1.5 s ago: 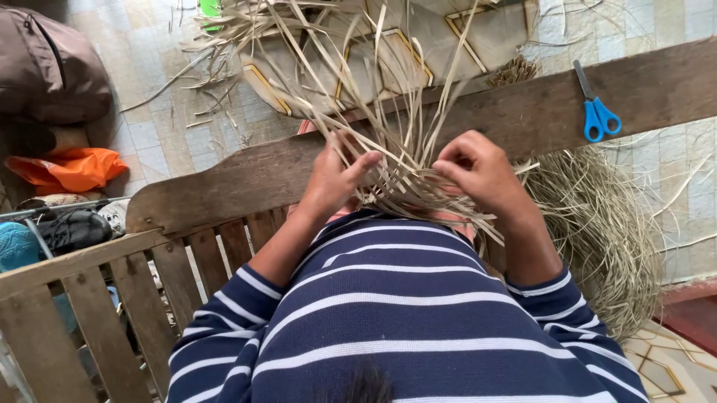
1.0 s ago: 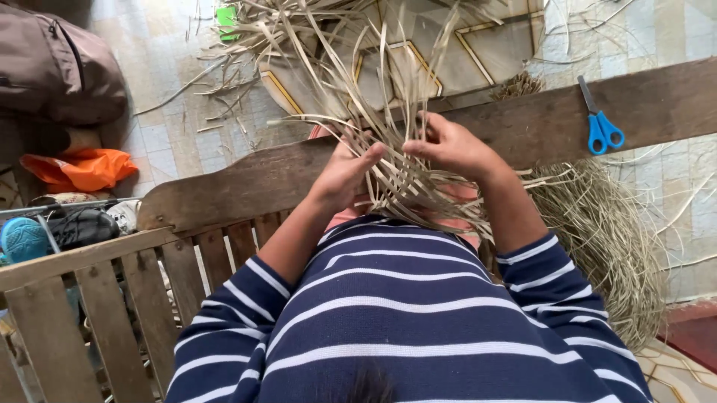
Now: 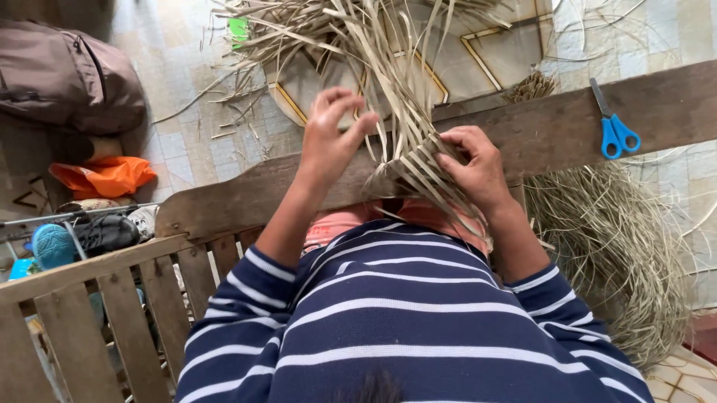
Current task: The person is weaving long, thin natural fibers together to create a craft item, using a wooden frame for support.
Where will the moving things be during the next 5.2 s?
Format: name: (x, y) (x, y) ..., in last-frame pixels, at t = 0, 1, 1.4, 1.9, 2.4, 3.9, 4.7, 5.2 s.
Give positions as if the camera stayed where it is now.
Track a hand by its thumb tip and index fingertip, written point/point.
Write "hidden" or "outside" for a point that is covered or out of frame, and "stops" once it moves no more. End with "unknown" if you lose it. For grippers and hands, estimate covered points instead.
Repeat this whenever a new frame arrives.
partly woven bundle of dried leaf strips: (417, 159) (406, 163) (403, 159) (399, 159) (398, 162) (406, 158) stops
left hand: (378, 120)/(365, 107) (392, 183)/(382, 176) (394, 186)/(383, 177) (391, 187)/(383, 178) (394, 186)/(386, 178) (389, 181)/(391, 176) (374, 189)/(390, 174) (391, 181)/(393, 175)
right hand: (436, 158)/(440, 137) (423, 155)/(426, 135) (420, 153)/(418, 141) (411, 152)/(412, 140) (395, 172)/(402, 145) (428, 148)/(424, 138) (431, 157)/(427, 146) (431, 157)/(429, 147)

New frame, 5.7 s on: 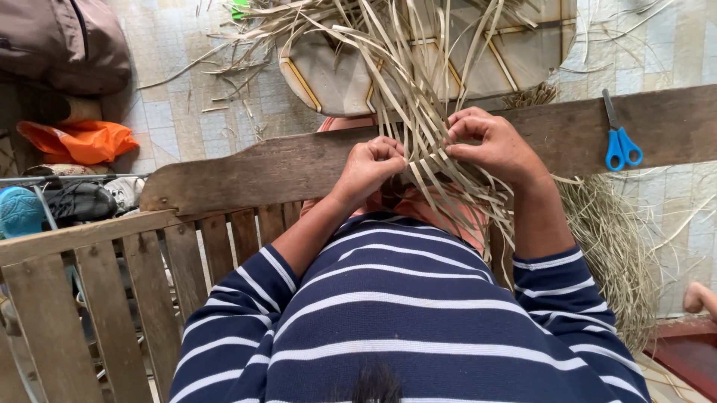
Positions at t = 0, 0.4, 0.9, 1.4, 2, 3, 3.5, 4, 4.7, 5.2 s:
left hand: (405, 165)/(407, 167) (408, 165)/(405, 168) (409, 166)/(407, 168) (409, 160)/(406, 168) (411, 170)/(411, 165) (415, 169)/(413, 166) (420, 169)/(417, 168) (430, 165)/(422, 163) (433, 162)/(423, 163) (420, 180)/(412, 176)
right hand: (447, 154)/(448, 145) (449, 155)/(450, 146) (456, 161)/(449, 149) (452, 155)/(453, 146) (453, 155)/(453, 146) (444, 164)/(442, 157) (445, 165)/(443, 157) (439, 170)/(441, 160) (447, 167)/(436, 149) (436, 154)/(440, 151)

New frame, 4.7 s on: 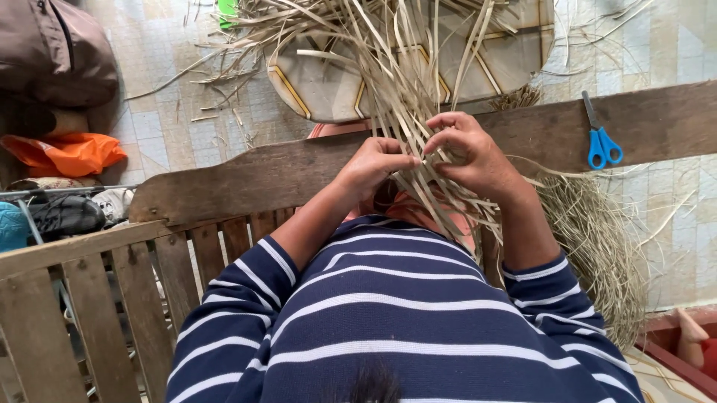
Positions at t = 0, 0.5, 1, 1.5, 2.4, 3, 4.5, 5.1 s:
partly woven bundle of dried leaf strips: (419, 154) (417, 152) (435, 164) (432, 173) (430, 191) (419, 184) (437, 151) (436, 162)
left hand: (421, 165)/(412, 167) (409, 183)/(401, 180) (427, 162)/(419, 161) (427, 177)/(420, 176) (417, 202)/(408, 204) (411, 189)/(412, 191) (433, 157)/(432, 154) (431, 169)/(428, 167)
right hand: (435, 170)/(424, 152) (424, 157)/(428, 154) (431, 156)/(433, 142) (439, 180)/(432, 181) (433, 211)/(432, 207) (418, 197)/(423, 180) (434, 146)/(441, 139) (435, 149)/(435, 155)

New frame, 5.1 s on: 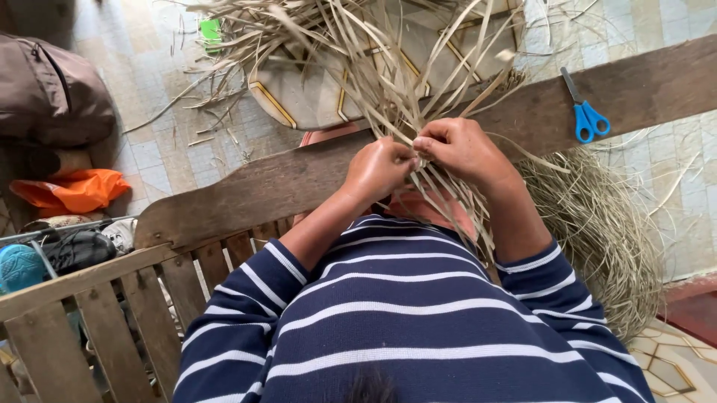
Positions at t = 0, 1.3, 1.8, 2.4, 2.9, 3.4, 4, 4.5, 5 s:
partly woven bundle of dried leaf strips: (420, 157) (409, 155) (407, 156) (408, 161) (413, 159) (424, 164) (438, 159) (429, 156) (423, 156)
left hand: (417, 164)/(415, 163) (407, 167)/(410, 165) (400, 173)/(400, 170) (403, 175)/(405, 173) (407, 174)/(410, 171) (425, 186)/(414, 186) (428, 182)/(419, 181) (418, 170)/(413, 167) (417, 178)/(404, 180)
right hand: (417, 144)/(418, 151) (406, 143)/(410, 150) (410, 134)/(407, 122) (405, 166)/(401, 158) (416, 162)/(413, 158) (430, 163)/(423, 164) (430, 209)/(427, 204) (429, 178)/(429, 171) (434, 155)/(427, 150)

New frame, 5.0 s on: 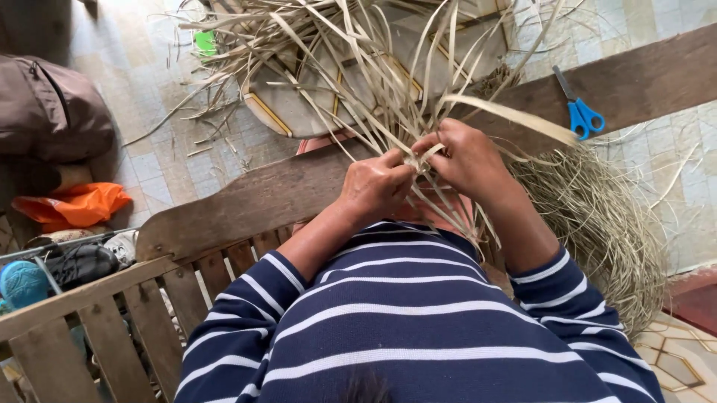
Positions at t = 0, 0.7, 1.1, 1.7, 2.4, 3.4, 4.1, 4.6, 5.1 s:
left hand: (413, 181)/(400, 184) (406, 170)/(395, 180) (408, 173)/(398, 178) (408, 167)/(408, 168) (407, 161)/(411, 159) (415, 169)/(412, 167) (416, 168)/(418, 164) (415, 170)/(417, 163) (415, 176)/(418, 166)
right hand: (429, 158)/(422, 152) (424, 147)/(427, 134) (410, 162)/(418, 157) (418, 155)/(417, 148) (410, 178)/(426, 182) (426, 173)/(422, 169) (423, 154)/(419, 151) (421, 151)/(422, 157) (411, 145)/(413, 141)

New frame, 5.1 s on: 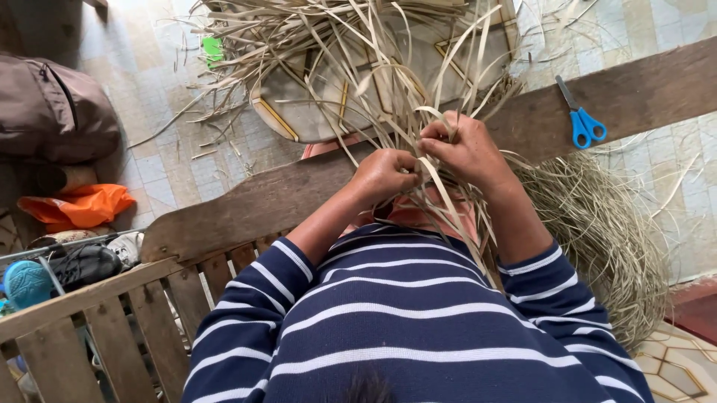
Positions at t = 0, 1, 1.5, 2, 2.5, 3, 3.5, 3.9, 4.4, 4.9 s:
partly woven bundle of dried leaf strips: (423, 157) (436, 159) (435, 160) (434, 159) (430, 164) (431, 169) (423, 167) (410, 160) (416, 160) (417, 160)
left hand: (421, 181)/(423, 172) (433, 171)/(429, 169) (426, 159)/(413, 164) (433, 170)/(431, 172) (432, 175)/(430, 174) (425, 172)/(412, 174) (407, 177)/(407, 176) (391, 165)/(387, 168) (397, 166)/(403, 158) (422, 169)/(419, 161)
right hand: (418, 151)/(420, 147) (711, 282)/(599, 286) (412, 204)/(406, 210) (440, 162)/(436, 158) (436, 170)/(434, 155) (431, 180)/(431, 175) (440, 171)/(437, 163) (415, 161)/(423, 159) (421, 159)/(429, 158) (442, 166)/(412, 138)

